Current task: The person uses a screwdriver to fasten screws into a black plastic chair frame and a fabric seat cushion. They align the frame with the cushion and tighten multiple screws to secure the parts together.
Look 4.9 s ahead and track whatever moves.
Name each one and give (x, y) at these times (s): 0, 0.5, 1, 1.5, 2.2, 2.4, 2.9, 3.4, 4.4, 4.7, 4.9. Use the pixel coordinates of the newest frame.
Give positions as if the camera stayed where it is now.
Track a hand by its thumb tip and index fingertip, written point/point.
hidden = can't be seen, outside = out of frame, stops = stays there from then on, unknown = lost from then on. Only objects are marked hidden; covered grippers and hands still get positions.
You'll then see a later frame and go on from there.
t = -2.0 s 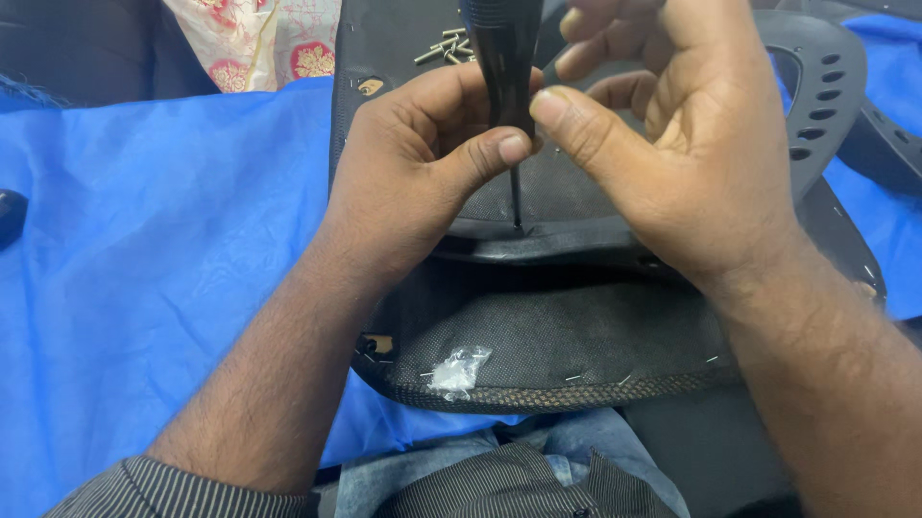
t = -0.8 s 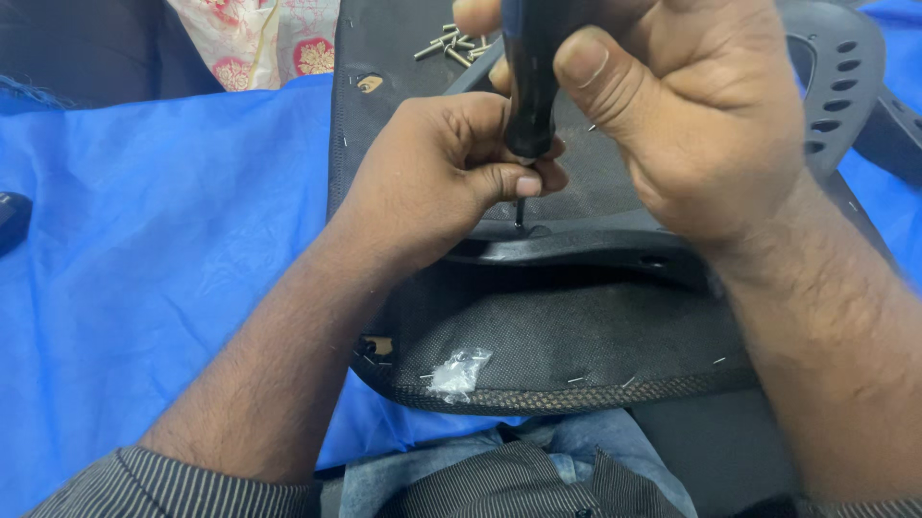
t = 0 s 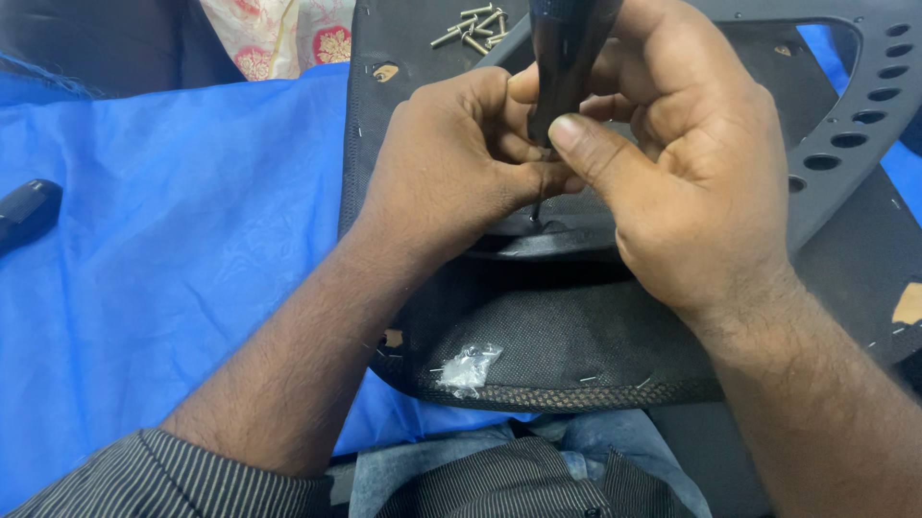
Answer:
black-handled screwdriver: (559, 83) (594, 81) (573, 83) (586, 88) (573, 77) (588, 64) (560, 104) (581, 89) (601, 84) (621, 97) (648, 81)
left hand: (581, 169)/(545, 138) (570, 172)/(563, 155) (553, 170)/(547, 165) (563, 178)/(544, 171) (561, 179)/(539, 174) (579, 192)/(532, 186) (571, 184)/(559, 184) (588, 197)/(549, 178) (586, 189)/(556, 161) (579, 167)/(587, 128) (539, 159)/(568, 123)
right hand: (562, 112)/(562, 24) (592, 109)/(588, 25) (530, 144)/(572, 58) (541, 146)/(561, 103) (545, 151)/(568, 107) (536, 112)/(577, 74) (572, 99)/(557, 48) (548, 99)/(561, 48) (558, 110)/(563, 88) (565, 113)/(571, 105) (601, 90)/(600, 107)

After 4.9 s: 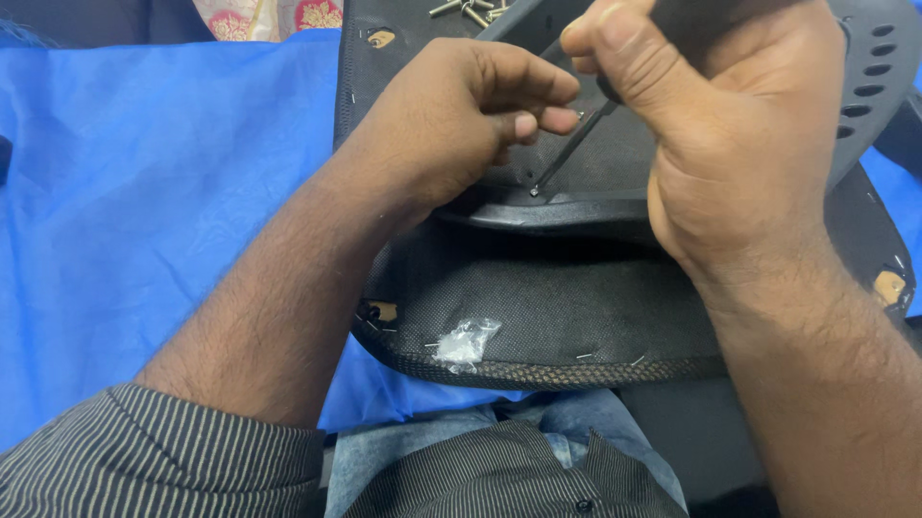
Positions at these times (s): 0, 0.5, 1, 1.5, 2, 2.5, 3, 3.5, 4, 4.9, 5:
black-handled screwdriver: (666, 32) (706, 61) (709, 65) (775, 23) (790, 24) (768, 75) (844, 98) (827, 97) (825, 90) (805, 99) (811, 95)
left hand: (538, 128)/(569, 91) (523, 198)/(517, 179) (528, 196)/(498, 188) (525, 197)/(511, 191) (522, 194)/(518, 185) (524, 196)/(520, 182) (517, 193)/(528, 187) (520, 197)/(516, 191) (520, 192)/(518, 187) (567, 112)/(563, 90) (569, 112)/(562, 90)
right hand: (613, 41)/(611, 62) (740, 20)/(712, 51) (741, 22)/(708, 57) (742, 13)/(714, 28) (749, 18)/(712, 61) (831, 29)/(782, 57) (904, 47)/(854, 68) (902, 50)/(865, 62) (901, 53)/(874, 59) (889, 48)/(880, 44) (893, 49)/(877, 53)

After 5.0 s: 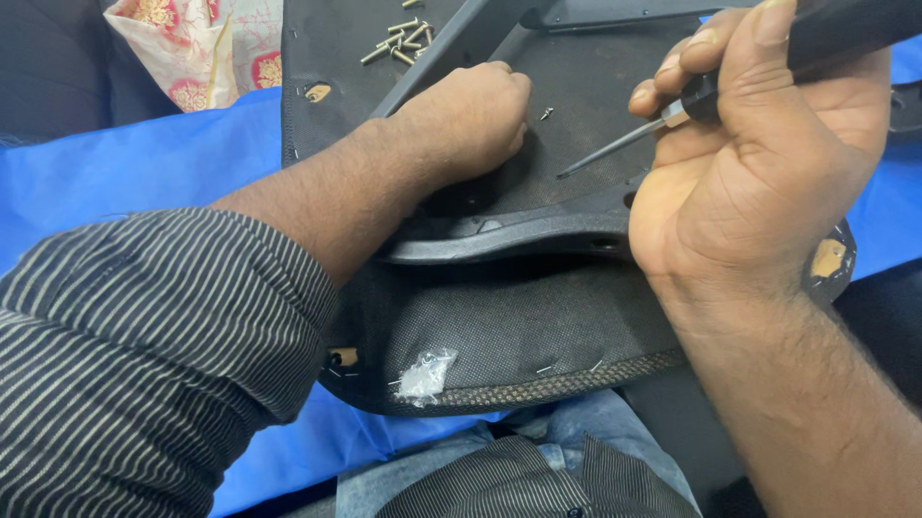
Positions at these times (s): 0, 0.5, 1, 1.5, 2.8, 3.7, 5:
black-handled screwdriver: (703, 95) (699, 103) (701, 68) (797, 68) (502, 121) (476, 124) (457, 139)
black plastic chair frame: (591, 219) (591, 219) (591, 209) (618, 211) (530, 246) (503, 248) (507, 257)
left hand: (514, 127)/(506, 106) (488, 126)/(490, 128) (443, 85)/(423, 44) (453, 120)/(460, 103) (461, 113)/(472, 100) (448, 192)/(464, 155) (490, 228)/(471, 209)
right hand: (761, 47)/(752, 51) (760, 53)/(755, 43) (777, 66)/(751, 62) (811, 64)/(747, 65) (470, 141)/(460, 172) (427, 176)/(452, 126) (450, 174)/(448, 76)

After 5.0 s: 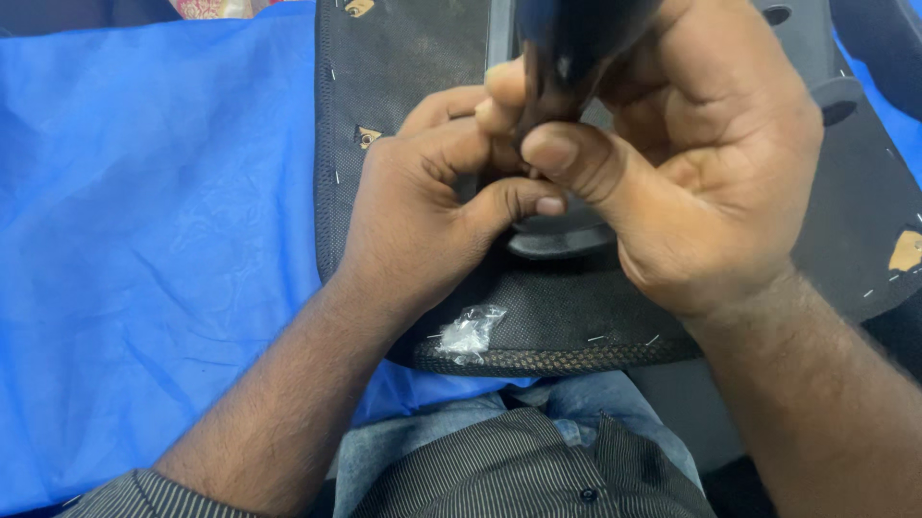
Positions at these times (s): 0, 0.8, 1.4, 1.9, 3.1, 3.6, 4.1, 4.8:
black-handled screwdriver: (559, 86) (578, 86) (551, 73) (552, 73) (597, 81) (723, 36) (738, 53) (788, 139)
black plastic chair frame: (583, 230) (757, 126) (762, 118) (747, 116) (603, 207) (675, 168) stops
left hand: (556, 197)/(535, 174) (539, 197)/(501, 202) (556, 187)/(490, 188) (535, 178)/(531, 170) (503, 151)/(512, 132) (489, 185)/(503, 144) (509, 222)/(491, 193) (541, 68)/(529, 49)
right hand: (604, 116)/outside (485, 191)/(526, 85) (497, 169)/(534, 111) (518, 145)/(534, 32) (650, 83)/(632, 73) (815, 63)/(776, 47) (821, 72)/(774, 56) (890, 98)/(921, 77)

